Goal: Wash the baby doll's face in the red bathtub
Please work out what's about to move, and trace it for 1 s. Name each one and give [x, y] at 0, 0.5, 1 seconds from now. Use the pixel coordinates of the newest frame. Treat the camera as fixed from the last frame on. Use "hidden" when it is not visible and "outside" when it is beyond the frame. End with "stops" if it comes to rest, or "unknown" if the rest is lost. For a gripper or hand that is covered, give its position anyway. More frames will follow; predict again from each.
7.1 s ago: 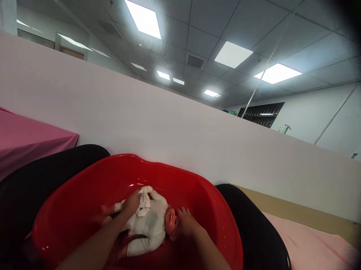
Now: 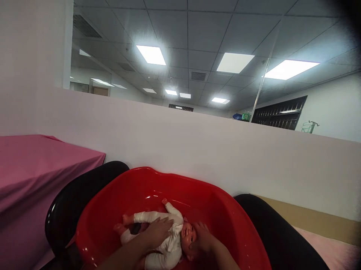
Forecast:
white washcloth: hidden [151, 220] [163, 217]

